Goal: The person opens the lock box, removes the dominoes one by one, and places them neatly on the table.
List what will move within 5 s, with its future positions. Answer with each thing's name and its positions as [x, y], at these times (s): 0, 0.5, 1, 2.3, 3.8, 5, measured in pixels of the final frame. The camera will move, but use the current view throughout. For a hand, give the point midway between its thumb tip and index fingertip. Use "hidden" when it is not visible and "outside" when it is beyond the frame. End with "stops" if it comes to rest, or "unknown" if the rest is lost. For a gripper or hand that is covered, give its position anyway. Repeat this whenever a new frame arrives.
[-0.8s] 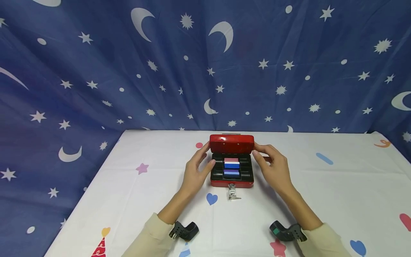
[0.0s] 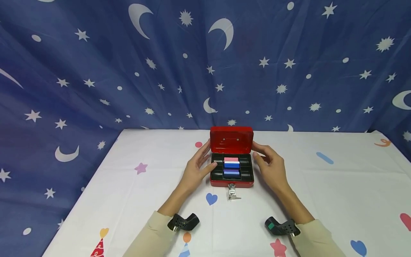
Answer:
right hand: [252, 148] [252, 150] [250, 150] [250, 150] [232, 162] [231, 160]

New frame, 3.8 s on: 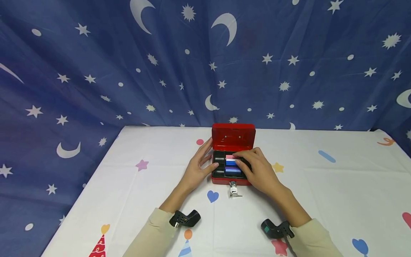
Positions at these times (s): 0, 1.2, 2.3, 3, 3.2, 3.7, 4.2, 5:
pink domino: [232, 157] [233, 159] [235, 158] [242, 151] [248, 149] [262, 146] [268, 147] [268, 158]
right hand: [234, 160] [233, 158] [234, 158] [244, 151] [251, 148] [265, 145] [269, 145] [269, 157]

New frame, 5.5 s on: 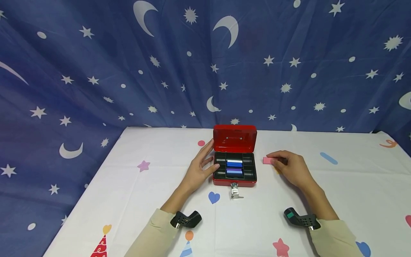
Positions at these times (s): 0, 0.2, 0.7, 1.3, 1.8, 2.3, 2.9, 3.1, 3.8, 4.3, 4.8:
right hand: [270, 159] [270, 160] [270, 159] [270, 159] [271, 159] [271, 159] [265, 150] [260, 151] [241, 160] [236, 161] [235, 161]

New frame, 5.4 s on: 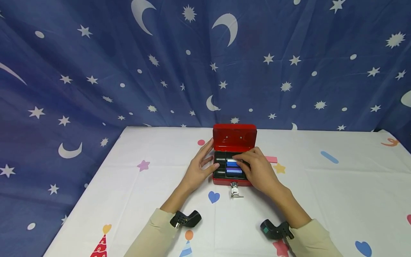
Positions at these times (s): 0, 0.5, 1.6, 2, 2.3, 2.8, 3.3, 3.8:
white domino: [234, 161] [234, 160] [234, 159] [235, 158] [238, 155] [247, 152] [263, 147] [277, 148]
right hand: [235, 161] [235, 161] [235, 158] [236, 157] [240, 154] [251, 150] [267, 146] [280, 146]

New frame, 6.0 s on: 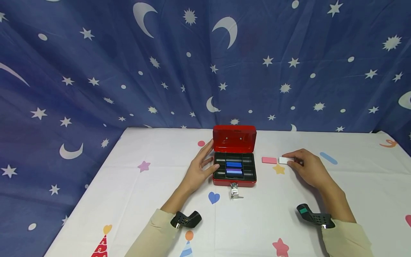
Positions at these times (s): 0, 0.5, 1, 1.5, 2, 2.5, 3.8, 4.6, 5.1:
right hand: [286, 160] [286, 161] [286, 161] [286, 161] [287, 160] [285, 153] [259, 152] [242, 161] [236, 165]

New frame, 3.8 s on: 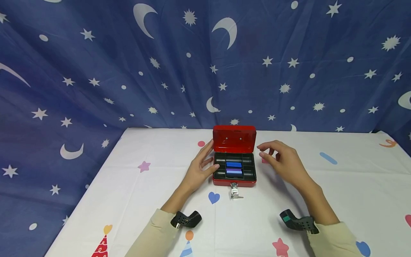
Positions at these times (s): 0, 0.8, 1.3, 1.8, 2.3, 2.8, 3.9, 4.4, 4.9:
right hand: [259, 152] [242, 161] [236, 165] [234, 164] [234, 165] [234, 165] [235, 164] [235, 163] [237, 161]

